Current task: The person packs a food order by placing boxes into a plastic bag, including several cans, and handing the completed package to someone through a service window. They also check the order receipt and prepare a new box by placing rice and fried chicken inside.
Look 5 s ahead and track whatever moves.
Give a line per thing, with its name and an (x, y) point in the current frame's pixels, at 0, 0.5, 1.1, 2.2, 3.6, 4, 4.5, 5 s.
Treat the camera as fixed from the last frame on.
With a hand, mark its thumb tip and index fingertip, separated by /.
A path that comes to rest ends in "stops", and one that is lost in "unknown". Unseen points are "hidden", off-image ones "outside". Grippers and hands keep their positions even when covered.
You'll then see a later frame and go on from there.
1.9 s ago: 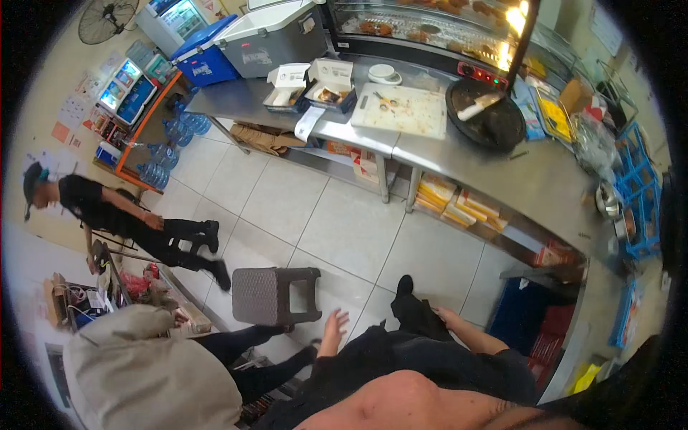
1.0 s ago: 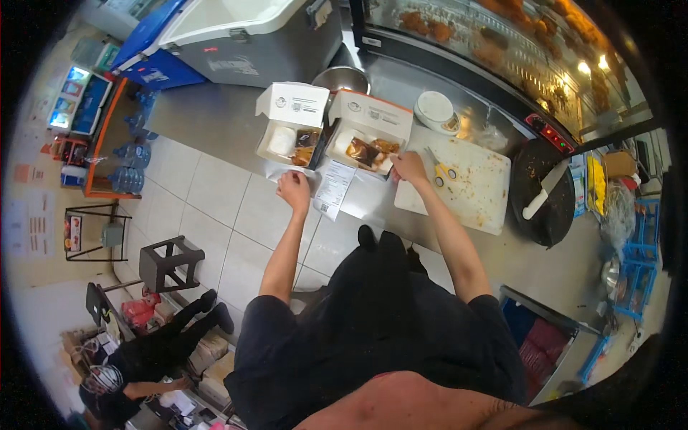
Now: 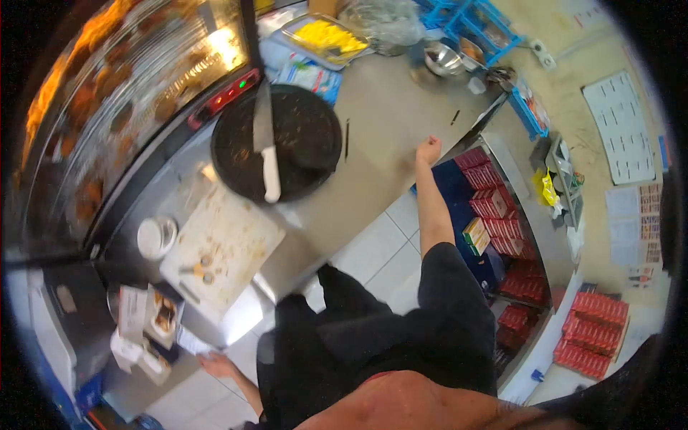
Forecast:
orange Mang Katsu meal box: (157, 315) (157, 315) (157, 315) (157, 315) (170, 310) (172, 305) (177, 291) (177, 291)
black pen: (455, 117) (366, 183) (197, 318) (202, 279) stops
left hand: (208, 353)/(197, 354) (207, 354)/(199, 351) (218, 340)/(194, 348) (217, 329)/(190, 338) (169, 339)/(156, 339) (185, 337)/(169, 330) (137, 359)/(128, 355) (164, 371)/(148, 363)
right hand: (429, 138)/(431, 137) (454, 121)/(455, 121) (196, 317)/(199, 316) (212, 273)/(198, 276) (163, 287)/(153, 278) (184, 294)/(167, 282) (150, 337)/(148, 326) (176, 357)/(154, 338)

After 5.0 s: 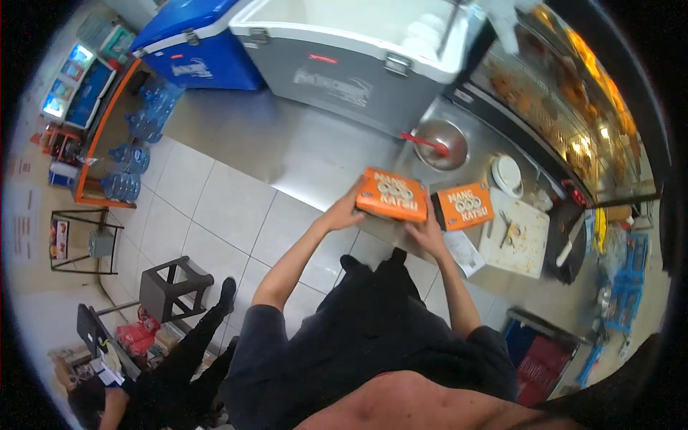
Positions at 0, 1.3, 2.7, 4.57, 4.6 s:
left hand: (366, 206)/(367, 181) (173, 233)/(176, 235) (200, 6)/(201, 7) outside outside
right hand: (411, 225)/(428, 194) (129, 149)/(127, 146) outside outside outside

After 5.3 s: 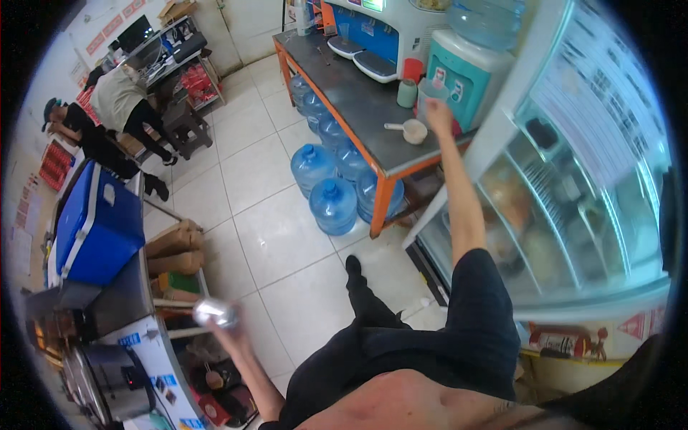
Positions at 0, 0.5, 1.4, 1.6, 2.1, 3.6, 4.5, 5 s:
silver drink can: (215, 315) (200, 279) (169, 232) (162, 206) (129, 151) (72, 241) (52, 243) (50, 243)
silver drink can: hidden hidden (337, 75) (269, 62) (180, 88) (63, 216) (51, 233) hidden
left hand: (209, 314)/(215, 305) (190, 283)/(198, 277) (169, 231)/(175, 236) (163, 207)/(168, 214) (128, 156)/(136, 154) (74, 243)/(77, 247) (55, 240)/(53, 247) (58, 243)/(56, 249)
right hand: (426, 104)/(426, 102) (438, 119)/(442, 117) (345, 60)/(337, 64) (276, 55)/(270, 61) (184, 77)/(182, 85) (64, 214)/(66, 220) (54, 235)/(53, 229) (51, 235)/(50, 232)

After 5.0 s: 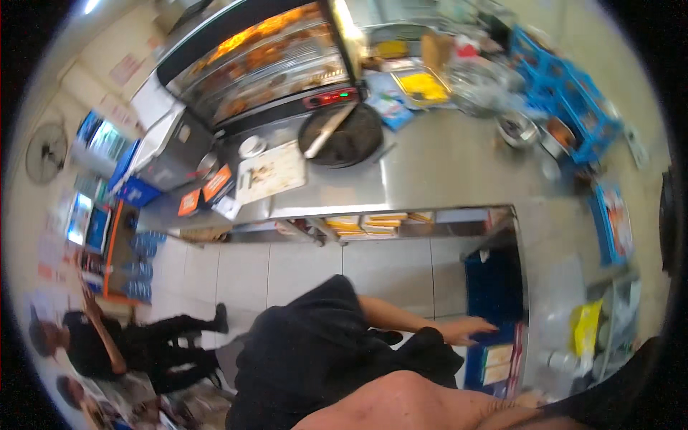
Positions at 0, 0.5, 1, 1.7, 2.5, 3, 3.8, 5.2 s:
orange Mang Katsu meal box: (218, 184) (218, 184) (229, 185) (199, 195) (199, 197) (223, 198) outside outside
orange Mang Katsu meal box: (191, 202) (191, 202) (191, 202) (191, 202) (199, 215) (246, 279) outside (511, 424)
white paper order receipt: (227, 207) (227, 207) (227, 207) (227, 199) (215, 185) (221, 224) outside outside
left hand: (472, 348)/(495, 328) (220, 221)/(218, 220) (221, 194)/(224, 198) (190, 198)/(192, 201) (190, 198)/(200, 199) (218, 189)/(232, 188) outside (575, 411)/(589, 402)
right hand: (553, 394)/(555, 408) (300, 184)/(297, 181) (239, 179)/(245, 172) (232, 197)/(231, 188) (215, 192)/(216, 198) (240, 203)/(244, 197) outside (580, 422)/(581, 419)

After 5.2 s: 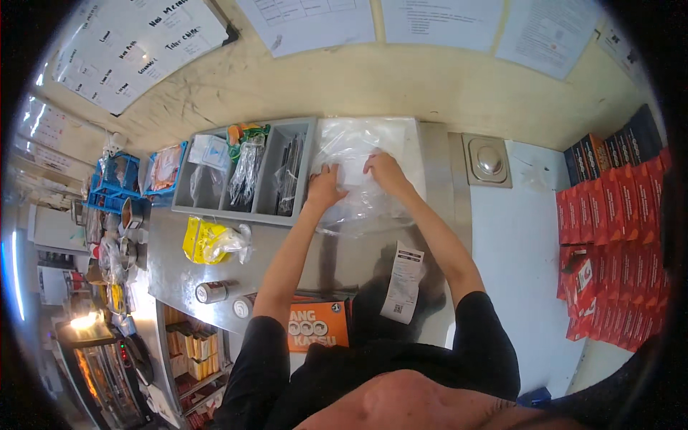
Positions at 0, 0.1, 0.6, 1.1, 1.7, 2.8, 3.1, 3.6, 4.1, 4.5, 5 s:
orange Mang Katsu meal box: (316, 325) (316, 325) (316, 325) (316, 325) (316, 325) (316, 325) (316, 325) (316, 325) (316, 325) (320, 310) (256, 366)
large clear plastic bag: (363, 177) (362, 178) (376, 178) (294, 403) outside outside outside outside outside outside (157, 414)
left hand: (345, 191)/(336, 166) (346, 195)/(337, 168) (365, 171)/(371, 151) (281, 411)/(279, 385) outside outside outside outside outside (248, 409)/(255, 409) (184, 399)/(180, 390)
right hand: (372, 169)/(367, 169) (369, 179)/(369, 177) (409, 146)/(403, 137) (321, 300)/(316, 281) (214, 395)/(205, 389) outside outside outside outside (312, 308)/(320, 281) (243, 351)/(248, 333)

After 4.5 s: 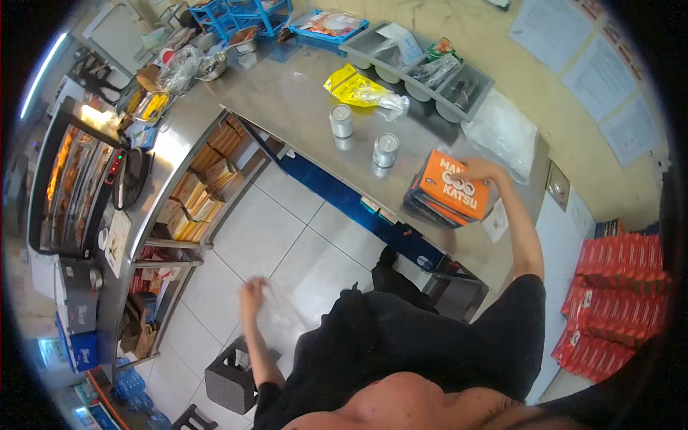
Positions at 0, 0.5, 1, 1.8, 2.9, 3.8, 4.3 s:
orange Mang Katsu meal box: (455, 185) (385, 196) (325, 192) (498, 247) (513, 232) hidden hidden
orange Mang Katsu meal box: (431, 209) (431, 209) (431, 209) (431, 209) (486, 253) (506, 237) (503, 227)
large clear plastic bag: (282, 314) (253, 163) (338, 209) (470, 251) (487, 228) (503, 236) (512, 221)
left hand: (259, 279)/(263, 284) (240, 199)/(239, 188) (219, 169)/(228, 174) (482, 272)/(488, 281) (460, 244)/(447, 224) (518, 218)/(514, 187) (545, 186)/(553, 155)
right hand: (452, 180)/(454, 170) (387, 173)/(381, 169) (348, 192)/(337, 181) (506, 260)/(495, 253) (519, 225)/(504, 223) (540, 247)/(543, 244) (562, 254)/(571, 249)

